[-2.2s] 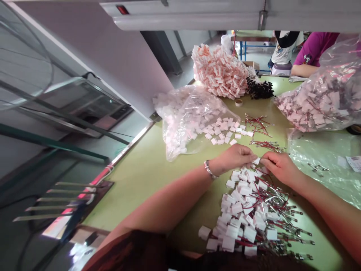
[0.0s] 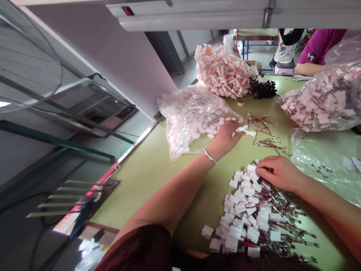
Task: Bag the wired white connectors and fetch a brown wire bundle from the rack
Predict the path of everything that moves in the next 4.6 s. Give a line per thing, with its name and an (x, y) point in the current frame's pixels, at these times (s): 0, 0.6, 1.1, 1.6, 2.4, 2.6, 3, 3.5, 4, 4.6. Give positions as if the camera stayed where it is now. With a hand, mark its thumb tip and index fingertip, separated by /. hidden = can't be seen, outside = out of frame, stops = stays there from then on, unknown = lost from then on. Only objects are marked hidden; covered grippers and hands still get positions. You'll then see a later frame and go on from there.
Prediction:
white plastic connector: (252, 133) (248, 136) (255, 143) (259, 151) (259, 162) stops
red wire with metal terminals: hidden (266, 143) (267, 145) (268, 157) hidden hidden hidden hidden hidden hidden
red wire with metal terminals: hidden hidden hidden hidden hidden hidden (270, 143) (270, 147) (272, 150) (265, 150)
left hand: (245, 133)/(249, 126) (247, 137)/(251, 136) (254, 143)/(255, 140) (259, 151)/(261, 149) (243, 138)/(246, 136) (241, 138)/(244, 139) (245, 143)/(246, 141) (254, 146)/(256, 132) (255, 148)/(258, 139) (256, 148)/(258, 139)
right hand: (258, 168)/(259, 174) (270, 147)/(270, 150) (269, 148)/(267, 150) (265, 158)/(267, 163) (275, 149)/(274, 155) (286, 140)/(284, 143) (276, 144)/(275, 146) (270, 150)/(269, 153) (271, 151)/(269, 153) (269, 153)/(269, 159)

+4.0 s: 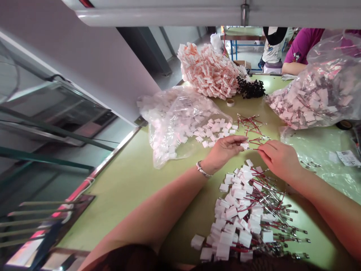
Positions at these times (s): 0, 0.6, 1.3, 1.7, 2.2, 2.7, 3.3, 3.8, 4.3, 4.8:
white plastic connector: (245, 146) (245, 145) (247, 154) (250, 162) (250, 162) (250, 162) hidden hidden hidden hidden
white plastic connector: hidden hidden hidden hidden (232, 134) (244, 146) (250, 155) (251, 162) stops
red wire with metal terminals: (262, 150) (255, 150) (253, 154) hidden hidden hidden hidden hidden hidden hidden
red wire with metal terminals: hidden hidden hidden hidden (259, 142) (258, 149) (256, 154) hidden hidden hidden
left hand: (244, 149)/(247, 139) (245, 148)/(246, 140) (250, 156)/(249, 157) (226, 136)/(230, 137) (232, 137)/(232, 124) (245, 150)/(247, 137) (251, 156)/(250, 154) (223, 131)/(223, 131) (232, 134)/(235, 134) (225, 133)/(230, 131)
right hand: (260, 151)/(259, 153) (258, 153)/(259, 159) (254, 156)/(256, 163) (259, 154)/(261, 163) (266, 143)/(265, 145) (258, 150)/(258, 153) (258, 154)/(258, 158) (257, 154)/(258, 161) (261, 149)/(262, 152) (261, 144)/(260, 148)

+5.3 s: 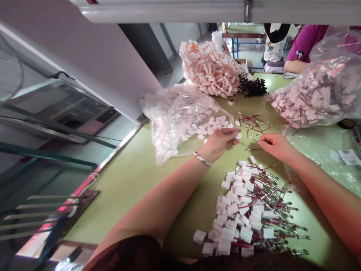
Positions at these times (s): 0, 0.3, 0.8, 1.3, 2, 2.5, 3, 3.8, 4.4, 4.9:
white plastic connector: (238, 135) (243, 140) (244, 142) (250, 151) (247, 157) (247, 157) (247, 157) hidden hidden hidden
white plastic connector: hidden hidden hidden hidden hidden (233, 138) (246, 147) (251, 154) (248, 156) (248, 156)
red wire with metal terminals: (260, 142) (255, 147) (255, 149) (256, 152) hidden hidden hidden hidden hidden hidden
red wire with metal terminals: hidden hidden hidden hidden (254, 148) (257, 147) (255, 153) (257, 155) hidden hidden
left hand: (239, 132)/(240, 131) (240, 138)/(244, 135) (243, 139)/(246, 138) (251, 148)/(250, 147) (221, 140)/(220, 137) (235, 141)/(236, 140) (246, 147)/(248, 140) (252, 152)/(252, 150) (236, 135)/(239, 136) (230, 136)/(231, 134)
right hand: (258, 143)/(260, 148) (255, 149)/(255, 153) (256, 150)/(258, 156) (254, 155)/(257, 161) (258, 149)/(257, 150) (258, 148)/(259, 150) (254, 153)/(258, 160) (253, 157)/(258, 163) (266, 131)/(262, 130) (263, 134)/(262, 135)

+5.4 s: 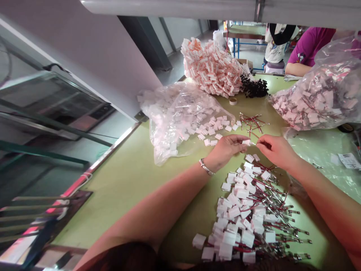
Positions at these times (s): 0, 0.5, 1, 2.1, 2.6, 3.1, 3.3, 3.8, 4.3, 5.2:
white plastic connector: (246, 142) (250, 149) (257, 161) (268, 158) stops
red wire with metal terminals: (257, 145) (259, 150) (271, 168) hidden hidden hidden hidden hidden hidden hidden
red wire with metal terminals: hidden hidden hidden (259, 137) (268, 137) (270, 142) (270, 144) (265, 142) (264, 152) hidden
red wire with metal terminals: hidden hidden hidden hidden hidden hidden hidden hidden (256, 130) (269, 139)
small metal terminal: hidden hidden hidden (294, 138) (277, 139) (275, 142) (275, 144) (273, 143) (275, 152) hidden
left hand: (249, 147)/(249, 141) (252, 153)/(252, 148) (260, 165)/(259, 161) (261, 141)/(265, 138) (271, 139)/(273, 141) (273, 142)/(273, 147) (272, 143)/(273, 147) (267, 133)/(269, 133) (256, 136)/(255, 139) (273, 141)/(272, 146)
right hand: (258, 145)/(258, 147) (255, 150)/(256, 153) (270, 150)/(276, 158) (296, 140)/(293, 140) (281, 142)/(275, 142) (280, 143)/(275, 145) (279, 145)/(275, 148) (276, 145)/(274, 149) (310, 149)/(316, 153) (283, 141)/(280, 143)

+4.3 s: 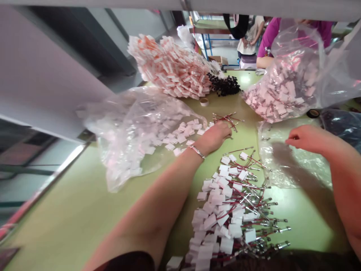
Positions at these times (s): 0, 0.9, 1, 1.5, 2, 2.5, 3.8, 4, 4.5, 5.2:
red wire with metal terminals: (228, 129) (239, 138) (240, 138) (246, 148) (237, 149) (237, 149) hidden hidden hidden hidden
red wire with metal terminals: hidden hidden hidden hidden hidden (236, 122) (245, 143) (248, 146) (248, 149) (235, 146)
small metal terminal: hidden (253, 135) (250, 136) (250, 147) hidden hidden hidden hidden hidden hidden
left hand: (231, 135)/(230, 139) (245, 138)/(245, 143) (246, 140)/(247, 145) (247, 148)/(247, 152) (236, 125)/(240, 126) (238, 124)/(238, 124) (246, 145)/(245, 151) (246, 146)/(245, 151) (245, 151)/(243, 155) (219, 125)/(226, 124)
right hand: (283, 140)/(289, 143) (255, 136)/(253, 139) (252, 138)/(250, 140) (251, 148)/(252, 153) (256, 140)/(264, 150) (269, 139)/(267, 139) (253, 145)/(250, 149) (253, 147)/(253, 153) (252, 152)/(252, 157) (258, 137)/(253, 136)

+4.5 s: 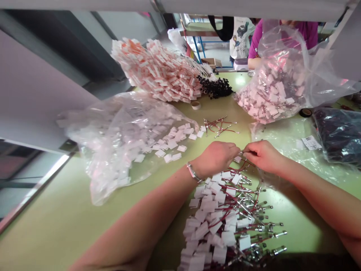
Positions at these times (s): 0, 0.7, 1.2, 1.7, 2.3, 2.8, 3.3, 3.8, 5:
red wire with metal terminals: (240, 152) (228, 149) (228, 149) (228, 149) hidden hidden hidden hidden hidden
red wire with metal terminals: hidden hidden (217, 125) (221, 124) (236, 137) (238, 147) (230, 150) (230, 150) hidden
red wire with metal terminals: hidden hidden hidden hidden hidden hidden (223, 117) (217, 119) (213, 147)
small metal terminal: hidden hidden hidden (260, 125) (241, 138) (241, 146) hidden hidden hidden
left hand: (237, 154)/(236, 159) (210, 129)/(218, 127) (215, 130)/(216, 132) (225, 126)/(225, 129) (236, 138)/(236, 143) (234, 140)/(234, 146) (228, 120)/(226, 121) (220, 119)/(218, 122) (217, 147)/(217, 152)
right hand: (245, 155)/(244, 160) (250, 139)/(245, 138) (262, 141)/(261, 142) (264, 127)/(263, 129) (245, 141)/(242, 142) (242, 147)/(243, 153) (264, 131)/(262, 133) (261, 134)/(260, 135) (249, 139)/(246, 139)

